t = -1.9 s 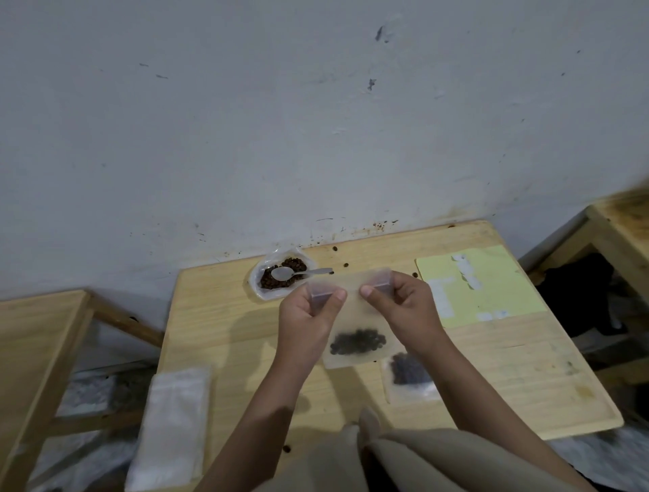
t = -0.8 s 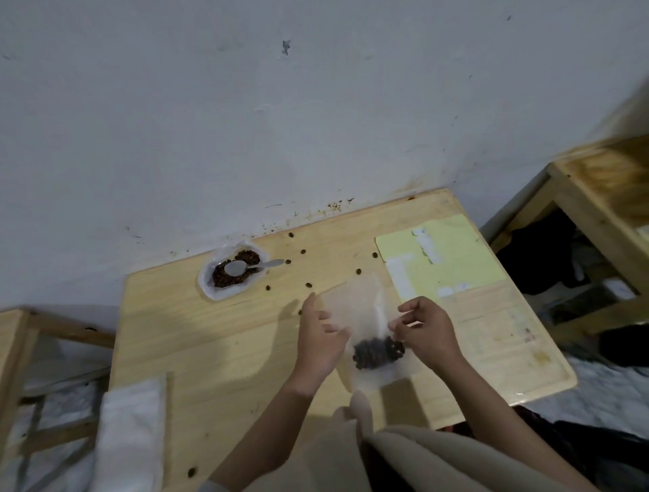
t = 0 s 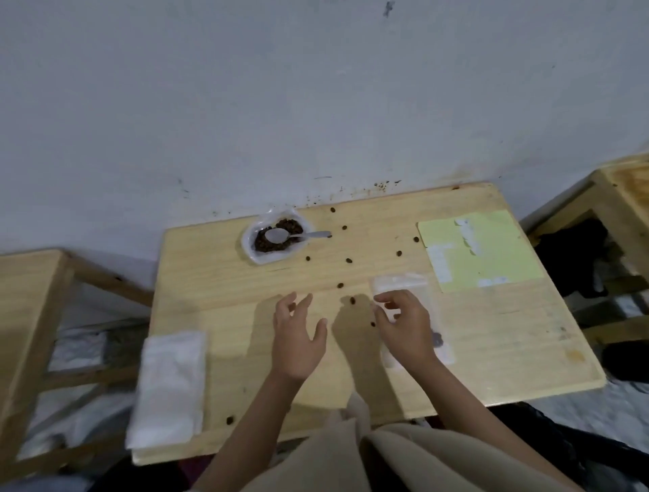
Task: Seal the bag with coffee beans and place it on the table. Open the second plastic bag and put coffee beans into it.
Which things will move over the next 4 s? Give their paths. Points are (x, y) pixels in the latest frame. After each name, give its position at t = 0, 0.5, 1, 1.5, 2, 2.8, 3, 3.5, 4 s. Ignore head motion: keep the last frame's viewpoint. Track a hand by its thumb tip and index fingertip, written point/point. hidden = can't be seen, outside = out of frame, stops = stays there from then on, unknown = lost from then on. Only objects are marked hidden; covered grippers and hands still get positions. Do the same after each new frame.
translucent zip bag: (169, 387) (169, 387) (167, 390) (163, 392) (137, 398) (211, 296) (211, 288) (283, 288) (323, 297)
left hand: (323, 317)/(311, 295) (180, 379)/(149, 351) (176, 391)/(153, 356) (174, 396)/(154, 361) (126, 377)/(112, 356) (226, 295)/(214, 291) (246, 290)/(233, 286) (304, 289)/(304, 278) (334, 290)/(333, 287)
right hand: (377, 307)/(376, 301) (218, 353)/(211, 351) (193, 360)/(199, 367) (179, 357)/(185, 351) (185, 344)/(175, 347) (241, 325)/(233, 304) (259, 309)/(251, 284) (307, 273)/(306, 289) (337, 289)/(335, 280)

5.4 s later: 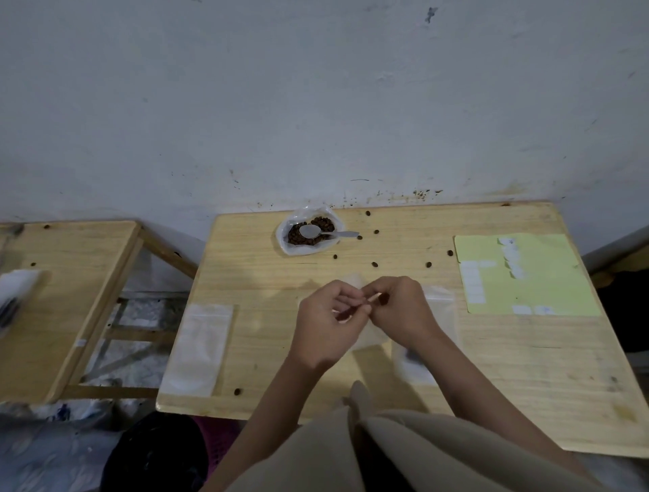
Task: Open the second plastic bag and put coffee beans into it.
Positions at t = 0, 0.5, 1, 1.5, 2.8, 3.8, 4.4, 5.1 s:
translucent zip bag: (350, 312) (339, 314) (336, 316) (329, 309) (318, 306) (272, 278) (263, 277) (262, 278)
left hand: (369, 308)/(365, 298) (356, 370)/(319, 275) (361, 357)/(316, 286) (350, 339)/(296, 288) (351, 322)/(314, 273) (291, 285)/(274, 244) (290, 277)/(270, 238) (291, 275)/(269, 237)
right hand: (368, 306)/(356, 300) (354, 308)/(358, 296) (362, 300)/(357, 293) (346, 299)/(351, 298) (334, 304)/(339, 294) (339, 230)/(333, 230) (350, 230)/(340, 232) (343, 222)/(333, 216)

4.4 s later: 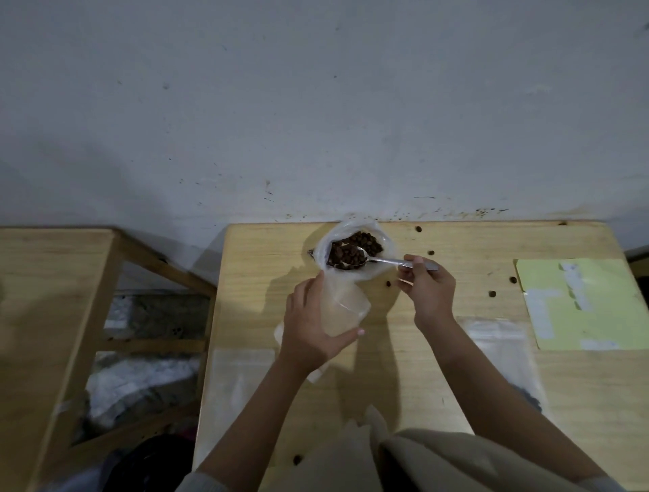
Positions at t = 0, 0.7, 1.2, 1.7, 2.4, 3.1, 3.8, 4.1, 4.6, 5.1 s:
translucent zip bag: (324, 327) (320, 325) (323, 320) (319, 321) (316, 306) (324, 314) (322, 318) (328, 317) (328, 311) (353, 324)
metal spoon: (386, 261) (403, 265) (390, 251) (398, 261) (395, 255) (377, 265) (397, 273) (409, 265) (384, 262) (380, 260)
left hand: (364, 330)/(322, 271) (362, 326)/(320, 268) (364, 318)/(324, 263) (359, 320)/(319, 265) (355, 306)/(316, 251) (362, 314)/(321, 259) (363, 315)/(319, 259) (368, 317)/(321, 258) (364, 319)/(297, 260) (393, 345)/(320, 268)
right hand: (417, 260)/(404, 261) (433, 265)/(423, 258) (407, 256)/(397, 252) (425, 262)/(412, 263) (426, 257)/(415, 253) (396, 265)/(386, 263) (432, 267)/(418, 267) (443, 267)/(431, 263) (403, 269)/(413, 261) (379, 312)/(381, 312)

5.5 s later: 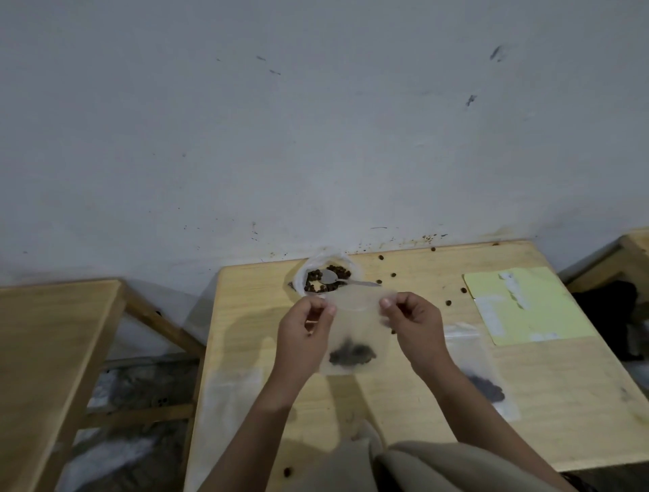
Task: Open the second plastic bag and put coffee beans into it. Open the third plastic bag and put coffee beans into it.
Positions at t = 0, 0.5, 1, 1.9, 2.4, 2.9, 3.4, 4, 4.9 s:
translucent zip bag: (354, 331) (352, 335) (353, 336) (365, 346) (423, 352) (470, 367) (471, 371) stops
left hand: (331, 307)/(333, 311) (324, 303)/(326, 314) (344, 308)/(347, 307) (352, 319)/(352, 319) (401, 318)/(403, 318) (452, 368)/(447, 347) (452, 365)/(437, 347) (254, 407)/(239, 393) (241, 429)/(216, 390)
right hand: (383, 301)/(382, 306) (370, 307)/(367, 309) (367, 308)/(362, 299) (390, 312)/(382, 313) (440, 342)/(440, 347) (489, 353)/(499, 349) (492, 355)/(494, 346) (301, 376)/(298, 372) (260, 383)/(258, 383)

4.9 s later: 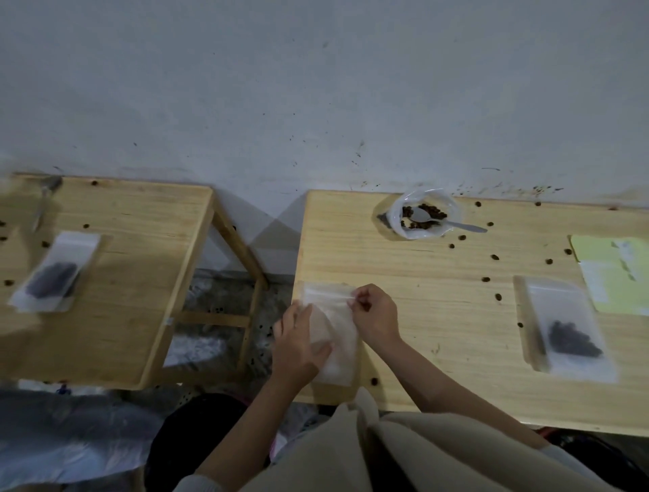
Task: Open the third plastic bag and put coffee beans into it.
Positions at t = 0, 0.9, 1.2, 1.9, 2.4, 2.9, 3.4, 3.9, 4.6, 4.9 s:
translucent zip bag: (330, 333) (421, 298) (472, 278) (549, 276) (547, 308) (545, 321) (532, 297) (525, 288) (506, 288) (504, 283)
left hand: (332, 338)/(307, 301) (396, 279)/(405, 257) (455, 265)/(451, 244) (531, 265)/(531, 260) (536, 285)/(544, 278) (544, 293)/(550, 289) (553, 340)/(485, 259) (526, 325)/(477, 259) (497, 322)/(453, 265) (482, 317)/(451, 258)
right hand: (352, 302)/(351, 301) (456, 270)/(458, 272) (499, 261)/(506, 269) (545, 271)/(555, 276) (547, 282)/(561, 286) (551, 288)/(538, 288) (549, 296)/(549, 284) (548, 283)/(542, 277) (552, 291)/(540, 267) (546, 289)/(539, 264)

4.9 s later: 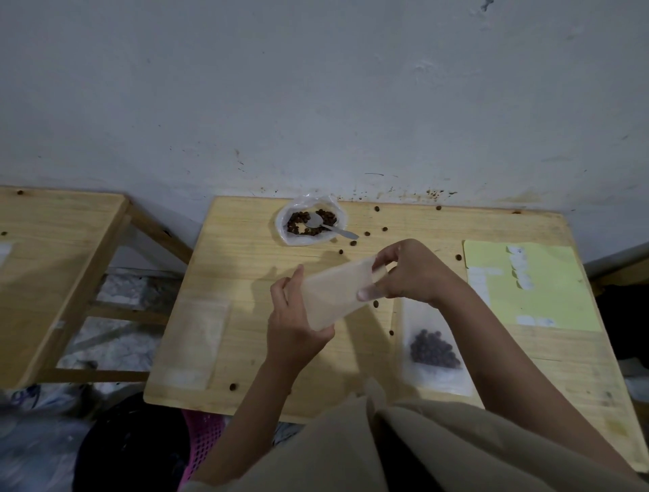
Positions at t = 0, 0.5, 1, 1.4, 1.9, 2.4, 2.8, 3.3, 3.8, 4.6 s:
translucent zip bag: (337, 292) (309, 294) (268, 281) (275, 270) (288, 254) (290, 251) (273, 255) (272, 261) (281, 258) (279, 257)
metal spoon: (331, 227) (331, 227) (331, 227) (335, 230) (324, 222) (335, 225) (347, 216) (338, 210) (319, 220) (329, 222)
left hand: (332, 325)/(300, 267) (320, 331)/(273, 272) (294, 295)/(267, 246) (296, 274)/(273, 233) (310, 253)/(292, 217) (308, 257)/(290, 217) (301, 259)/(276, 211) (301, 263)/(282, 215) (305, 256)/(287, 214) (303, 257)/(283, 212)
right hand: (357, 299)/(368, 274) (321, 296)/(337, 266) (286, 257)/(294, 261) (342, 241)/(354, 244) (338, 222)/(332, 219) (343, 223)/(337, 220) (371, 214)/(361, 211) (362, 208)/(353, 202) (332, 222)/(323, 215) (348, 225)/(340, 220)

